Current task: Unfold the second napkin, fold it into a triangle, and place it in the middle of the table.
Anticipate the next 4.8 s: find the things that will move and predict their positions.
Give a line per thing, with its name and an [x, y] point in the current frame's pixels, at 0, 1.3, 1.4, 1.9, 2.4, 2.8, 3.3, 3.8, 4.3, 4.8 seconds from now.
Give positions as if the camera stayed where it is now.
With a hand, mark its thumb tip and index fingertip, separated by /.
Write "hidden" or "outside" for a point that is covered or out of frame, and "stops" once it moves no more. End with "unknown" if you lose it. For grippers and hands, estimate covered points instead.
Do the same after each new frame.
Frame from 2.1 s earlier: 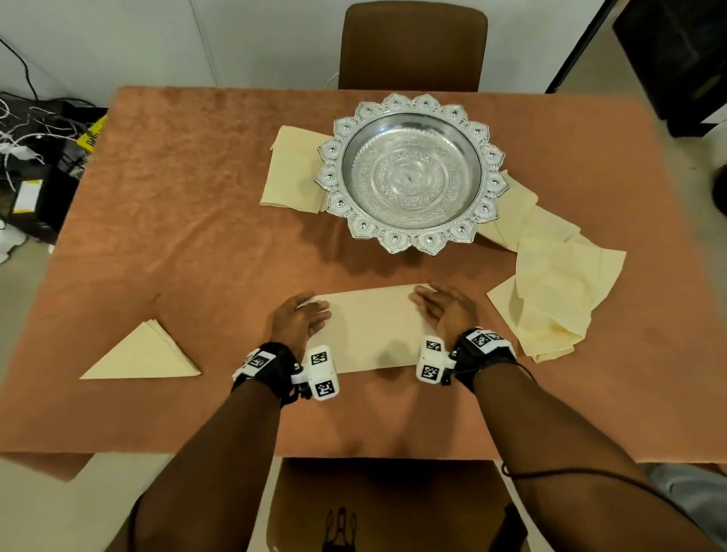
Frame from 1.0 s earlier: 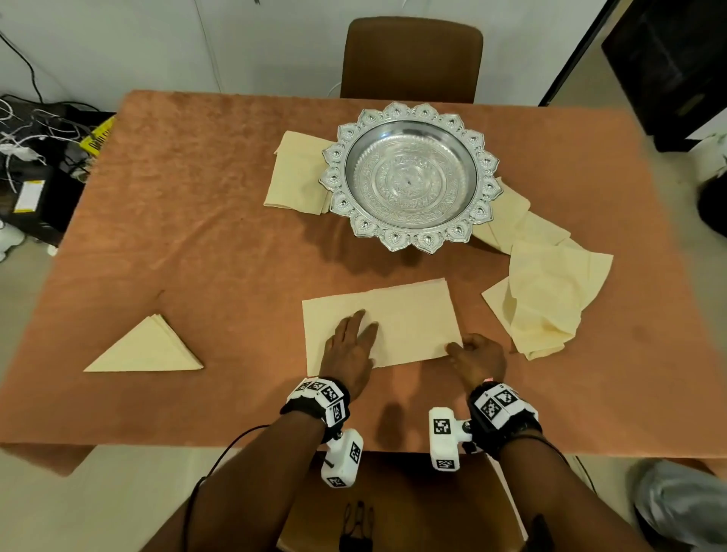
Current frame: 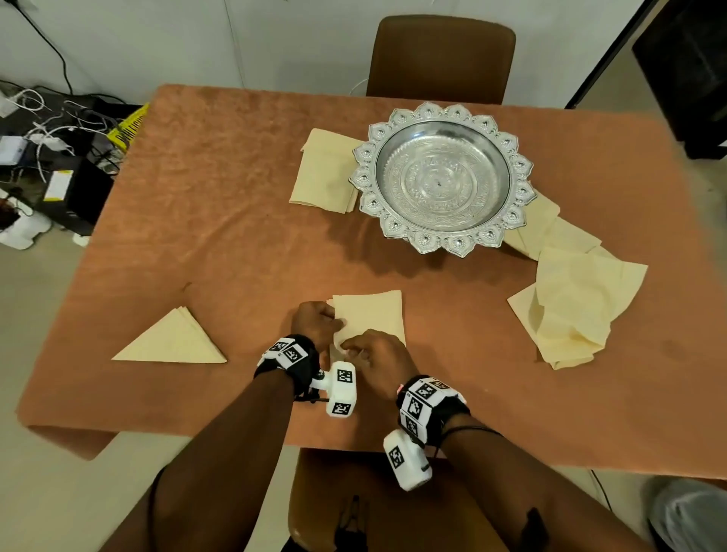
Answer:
pale yellow napkin: [370, 322] [369, 337] [373, 338] [397, 342] [406, 344] [402, 346] [402, 360] [397, 363] [399, 368] [404, 366]
left hand: [343, 323]/[337, 322] [376, 332]/[384, 300] [372, 332]/[375, 298] [370, 367]/[364, 327] [388, 374]/[388, 344] [379, 369]/[383, 341] [360, 335]/[368, 322] [350, 341]/[363, 335] [388, 343]/[385, 330] [367, 341]/[365, 334]
right hand: [347, 354]/[341, 348] [401, 365]/[402, 358] [407, 362]/[408, 357] [438, 358]/[437, 354] [420, 325]/[427, 312] [415, 318]/[415, 310] [419, 347]/[415, 341] [417, 391]/[408, 383] [407, 346]/[398, 336] [448, 360]/[447, 355]

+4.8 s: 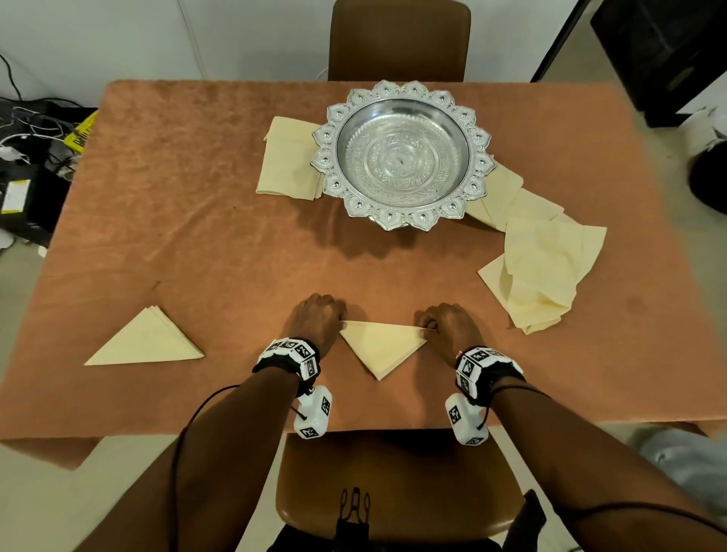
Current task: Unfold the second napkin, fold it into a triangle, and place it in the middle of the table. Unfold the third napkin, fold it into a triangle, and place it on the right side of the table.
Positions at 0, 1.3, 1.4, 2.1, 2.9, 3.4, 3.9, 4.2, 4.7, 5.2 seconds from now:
left hand: [344, 323]/[341, 317] [334, 366]/[346, 358] [339, 368]/[346, 354] [358, 350]/[356, 345] [340, 378]/[338, 357] [340, 370]/[342, 351] [343, 377]/[337, 362] [378, 391]/[378, 391] [470, 383]/[471, 389] [546, 293]/[522, 327]
right hand: [424, 334]/[422, 330] [424, 369]/[414, 361] [419, 379]/[414, 365] [409, 356]/[398, 349] [431, 381]/[427, 359] [440, 369]/[432, 355] [469, 376]/[473, 375] [531, 389]/[534, 391] [576, 381]/[576, 379] [659, 332]/[657, 333]

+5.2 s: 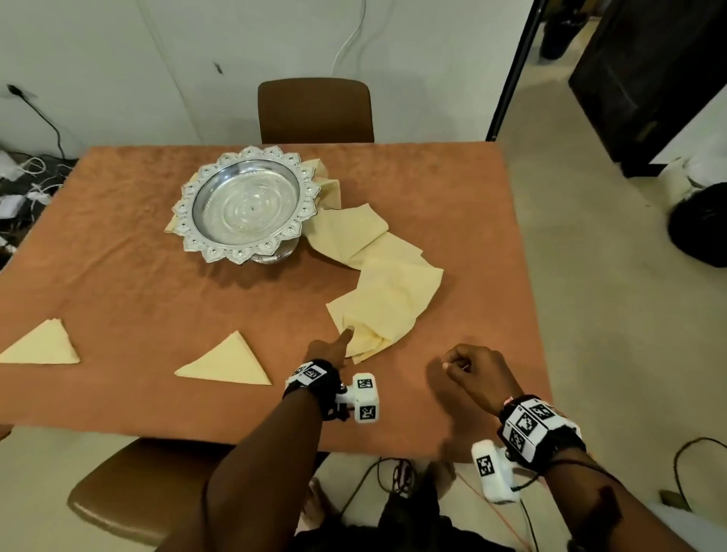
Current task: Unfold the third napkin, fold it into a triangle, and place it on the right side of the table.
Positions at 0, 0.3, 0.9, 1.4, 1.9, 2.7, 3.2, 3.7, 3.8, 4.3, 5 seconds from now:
pale yellow napkin: [384, 305] [385, 304] [386, 315] [414, 297] [436, 285] [434, 351] [448, 360] [445, 342] [445, 338] [448, 342] [442, 336]
left hand: [354, 324]/[346, 356] [357, 339]/[349, 345] [388, 315]/[385, 313] [375, 320]/[369, 318] [378, 311]/[378, 309] [391, 419]/[402, 416] [396, 413]/[397, 410] [392, 342]/[383, 342] [388, 340]/[379, 349] [394, 355]/[379, 346] [383, 362]/[375, 364]
right hand: [447, 366]/[444, 367] [466, 352]/[464, 353] [396, 315]/[370, 286] [443, 271]/[448, 274] [523, 277]/[518, 270] [510, 408]/[494, 393] [516, 409]/[512, 409] [503, 331]/[508, 339] [502, 322]/[503, 328] [510, 316]/[518, 317] [505, 308]/[504, 311]

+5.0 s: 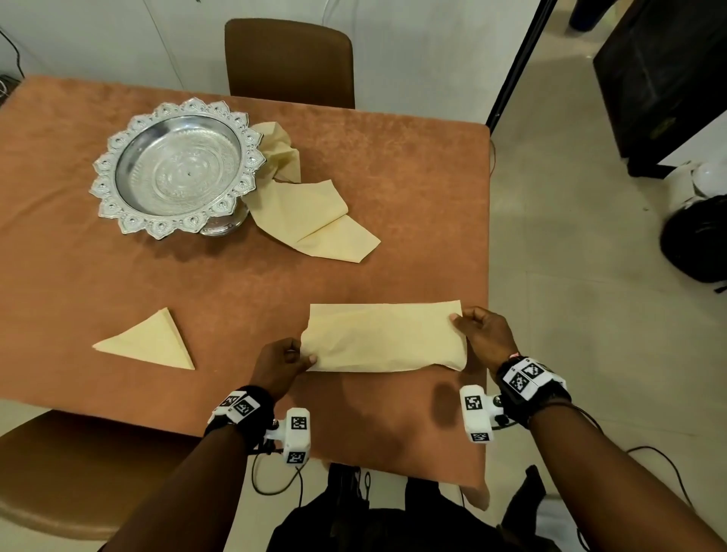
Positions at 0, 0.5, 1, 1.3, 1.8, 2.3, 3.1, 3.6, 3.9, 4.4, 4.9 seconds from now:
pale yellow napkin: [385, 337] [386, 348] [384, 352] [378, 350] [374, 345] [377, 347] stops
left hand: [315, 359]/[306, 361] [318, 367]/[312, 352] [312, 371]/[305, 361] [307, 378]/[301, 372] [309, 359]/[304, 355] [318, 365]/[306, 343] [315, 370]/[301, 349] [335, 352]/[333, 351] [361, 360]/[365, 354] [325, 339]/[332, 335] [310, 329]/[317, 328]
right hand: [452, 317]/[451, 319] [448, 376]/[453, 370] [445, 396]/[460, 333] [445, 358]/[445, 324] [445, 339]/[428, 319] [439, 336]/[458, 305] [441, 361]/[449, 329] [429, 341]/[421, 333] [390, 361]/[382, 355] [432, 331]/[426, 323] [453, 325]/[451, 316]

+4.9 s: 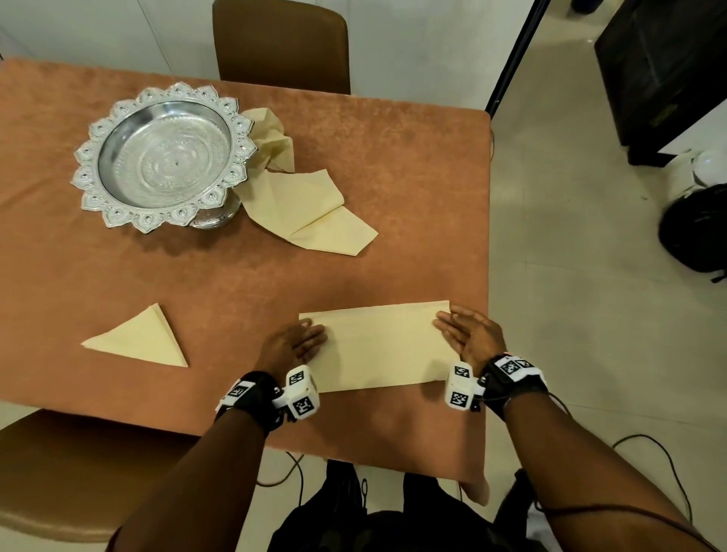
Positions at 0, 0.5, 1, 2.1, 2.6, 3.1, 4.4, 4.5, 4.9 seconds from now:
pale yellow napkin: [378, 346] [377, 345] [373, 347] [382, 346] [380, 331] [381, 337] [385, 347] [385, 347] [388, 355]
left hand: [306, 325]/[313, 324] [353, 389]/[353, 403] [368, 382]/[370, 387] [372, 381]/[373, 388] [359, 338]/[356, 354] [346, 330]/[349, 346] [350, 378]/[339, 391] stops
right hand: [453, 319]/[450, 310] [431, 334]/[424, 321] [374, 319]/[370, 302] [379, 321]/[379, 305] [400, 314]/[405, 304] [403, 315]/[415, 300] [408, 385]/[417, 385] [409, 371]/[420, 372] [416, 386]/[428, 351]

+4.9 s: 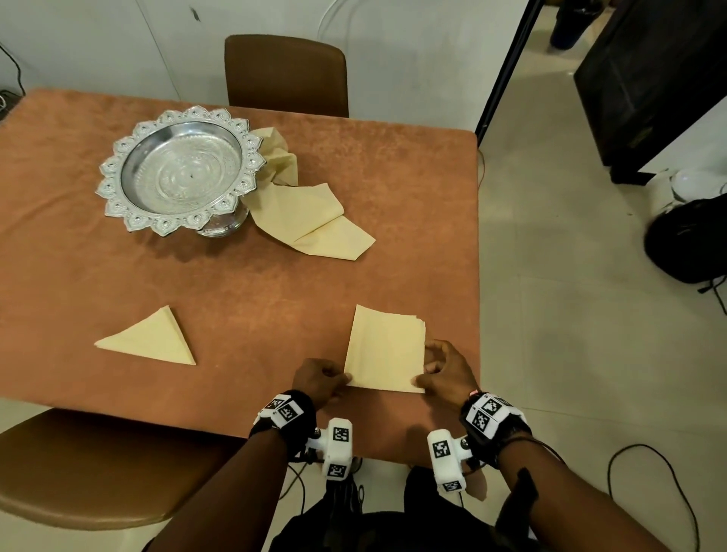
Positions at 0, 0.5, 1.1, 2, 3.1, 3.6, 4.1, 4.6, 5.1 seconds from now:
left hand: [350, 377]/[344, 384] [346, 377]/[338, 391] [342, 382]/[333, 396] [345, 378]/[337, 380] [340, 345]/[339, 340] [345, 353]/[344, 351] [343, 350]/[337, 349] [343, 349]/[340, 343] [359, 331]/[358, 325]
right hand: [413, 380]/[424, 347] [407, 386]/[421, 371] [411, 382]/[426, 383] [386, 326]/[390, 324] [381, 335]/[372, 327] [401, 324]/[399, 317] [425, 344]/[420, 335] [375, 339]/[361, 320] [377, 340]/[360, 316]

